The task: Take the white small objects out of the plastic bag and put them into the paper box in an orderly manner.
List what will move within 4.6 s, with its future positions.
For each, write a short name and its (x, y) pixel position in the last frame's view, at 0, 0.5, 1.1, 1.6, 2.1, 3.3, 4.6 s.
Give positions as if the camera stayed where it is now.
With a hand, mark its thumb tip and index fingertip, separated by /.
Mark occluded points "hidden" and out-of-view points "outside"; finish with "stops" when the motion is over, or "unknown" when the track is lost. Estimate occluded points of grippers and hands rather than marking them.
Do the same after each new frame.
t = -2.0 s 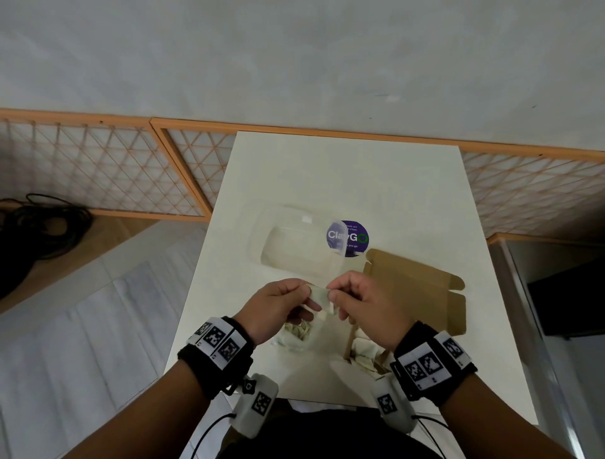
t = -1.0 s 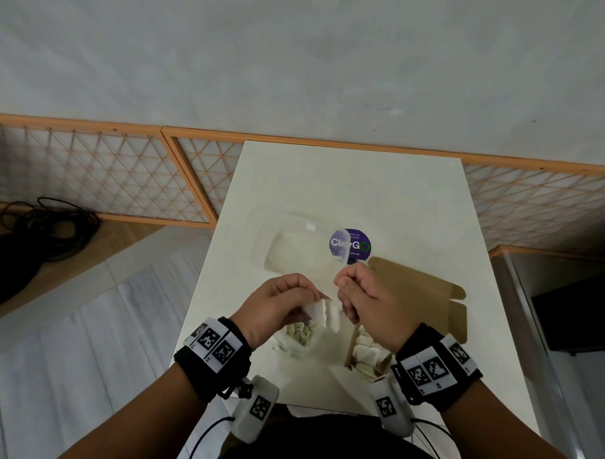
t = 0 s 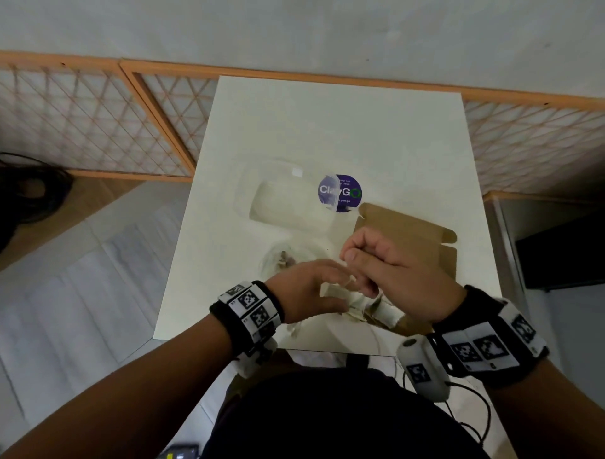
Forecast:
white tea bag: (333, 292) (318, 261) (270, 275) (253, 270) (277, 241) (308, 219) (276, 231)
white tea bag: (294, 327) (294, 327) (286, 326) (280, 325) (308, 228) (318, 209) hidden
left hand: (348, 304)/(355, 287) (325, 253)/(322, 255) (274, 253)/(269, 258) (261, 250)/(253, 256) (284, 237)/(286, 238) (305, 207)/(311, 213) (274, 216)/(279, 210)
right hand: (352, 252)/(348, 261) (347, 224)/(344, 229) (293, 325)/(276, 314) (289, 322)/(286, 318) (328, 244)/(331, 242) (332, 191)/(314, 219) (292, 229)/(287, 227)

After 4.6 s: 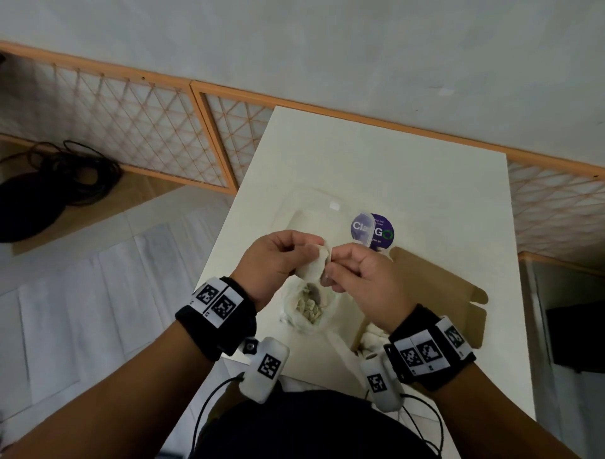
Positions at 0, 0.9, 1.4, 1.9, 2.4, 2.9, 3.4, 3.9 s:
white tea bag: (315, 265) (271, 274) (291, 291) (366, 288) (405, 302) (401, 301) (406, 273) (448, 324)
left hand: (315, 251)/(321, 247) (272, 265)/(277, 260) (291, 281)/(296, 279) (373, 302)/(387, 301) (402, 296)/(410, 294) (403, 288)/(411, 290) (407, 264)/(420, 256) (417, 301)/(421, 281)
right hand: (330, 266)/(326, 263) (305, 299)/(308, 303) (358, 274)/(357, 277) (455, 238)/(451, 245) (535, 209)/(527, 216) (442, 269)/(427, 256) (420, 281)/(414, 270) (453, 329)/(451, 336)

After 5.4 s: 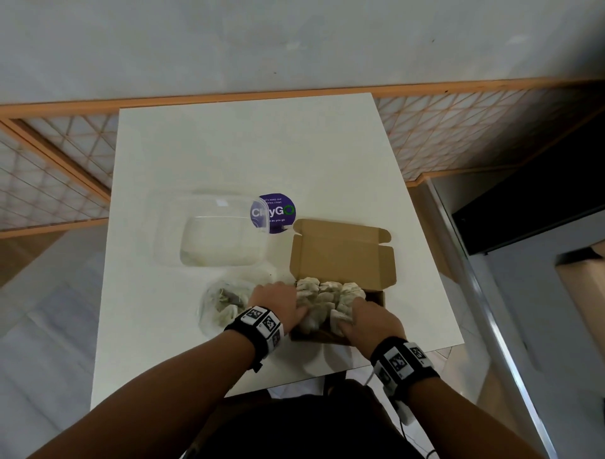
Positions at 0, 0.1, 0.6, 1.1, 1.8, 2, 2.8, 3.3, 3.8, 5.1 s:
white tea bag: hidden hidden hidden hidden (219, 295) (196, 303) (149, 351) (168, 340) (207, 333) (228, 316)
left hand: (308, 304)/(288, 299) (303, 305)/(284, 300) (209, 326)/(204, 315) (214, 327)/(210, 310) (224, 291)/(223, 291) (194, 292)/(192, 297) (148, 330)/(149, 334) (167, 322)/(167, 328) (223, 337)/(224, 331) (242, 315)/(245, 311)
right hand: (337, 319)/(352, 314) (334, 313)/(352, 314) (241, 323)/(240, 326) (234, 304)/(239, 308) (241, 288)/(238, 290) (242, 283)/(238, 284) (221, 307)/(233, 315) (231, 275)/(233, 284) (237, 261)/(239, 263) (254, 286)/(246, 287)

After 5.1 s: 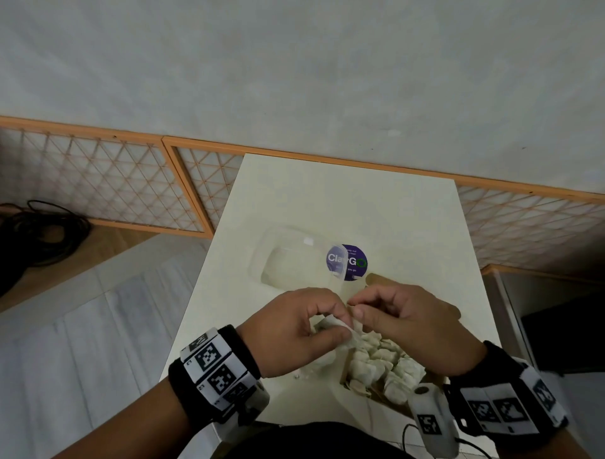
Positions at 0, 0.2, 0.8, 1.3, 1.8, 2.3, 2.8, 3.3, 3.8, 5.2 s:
white tea bag: (335, 328) (331, 313) (314, 302) (276, 312) (270, 300) (300, 302) (297, 314) (301, 329) (335, 336) (333, 308)
white tea bag: hidden hidden hidden hidden (304, 342) (330, 324) (344, 307) hidden hidden (352, 287)
left hand: (346, 330)/(349, 328) (337, 308)/(341, 300) (316, 291)/(321, 291) (281, 299)/(284, 305) (275, 294)/(272, 298) (304, 291)/(294, 300) (305, 304)/(294, 312) (307, 323)/(299, 326) (349, 334)/(351, 268) (341, 300)/(337, 281)
right hand: (358, 311)/(351, 310) (353, 301)/(353, 312) (334, 296)/(332, 304) (303, 332)/(313, 343) (310, 339)/(318, 344) (339, 324)/(343, 326) (350, 306)/(352, 310) (351, 300)/(348, 300) (371, 264)/(362, 262) (364, 279)/(361, 293)

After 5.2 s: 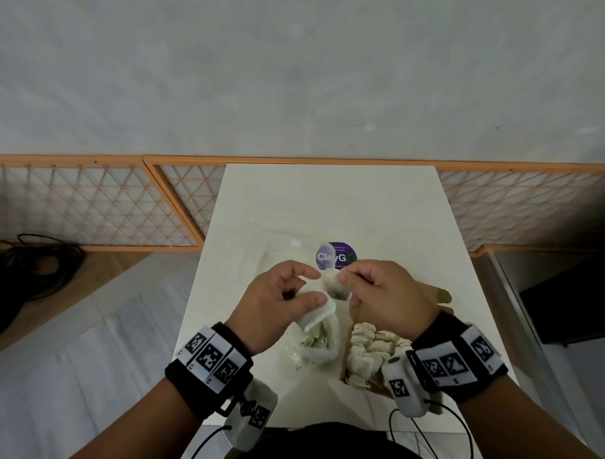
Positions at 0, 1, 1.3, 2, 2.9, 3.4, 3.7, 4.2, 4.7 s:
white tea bag: (315, 307) (357, 299) (420, 356) (393, 371) hidden hidden hidden hidden hidden
left hand: (322, 297)/(317, 279) (345, 300)/(338, 283) (331, 343)/(324, 336) (324, 352)/(321, 344) (316, 354)/(313, 343) (314, 352)/(310, 343) (313, 351)/(310, 343) (317, 371)/(315, 347) (311, 368)/(306, 346)
right hand: (343, 274)/(342, 288) (356, 312)/(361, 312) (424, 357)/(435, 365) (392, 376)/(395, 366) (360, 379)/(361, 373) (363, 361)/(364, 368) (370, 343)/(373, 346) (313, 340)/(303, 328) (315, 316)/(317, 325)

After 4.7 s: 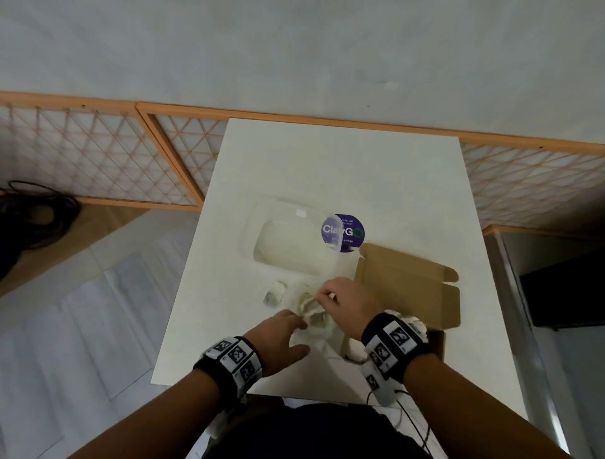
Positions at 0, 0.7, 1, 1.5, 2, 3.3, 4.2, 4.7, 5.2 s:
white tea bag: (313, 307) (328, 291) (326, 290) (311, 284) (266, 297) (335, 293) (321, 292) (305, 277) (285, 290)
left hand: (311, 345)/(306, 322) (327, 293)/(341, 275) (327, 279)/(332, 286) (308, 267)/(310, 277) (256, 279)/(259, 289) (335, 284)/(335, 280) (319, 280)/(322, 275) (298, 264)/(298, 257) (275, 282)/(277, 266)
right hand: (319, 294)/(320, 302) (341, 282)/(335, 295) (334, 290)/(333, 291) (325, 301)/(324, 302) (311, 315)/(311, 304) (358, 286)/(359, 287) (336, 283)/(333, 291) (319, 281)/(314, 282) (303, 298)/(315, 314)

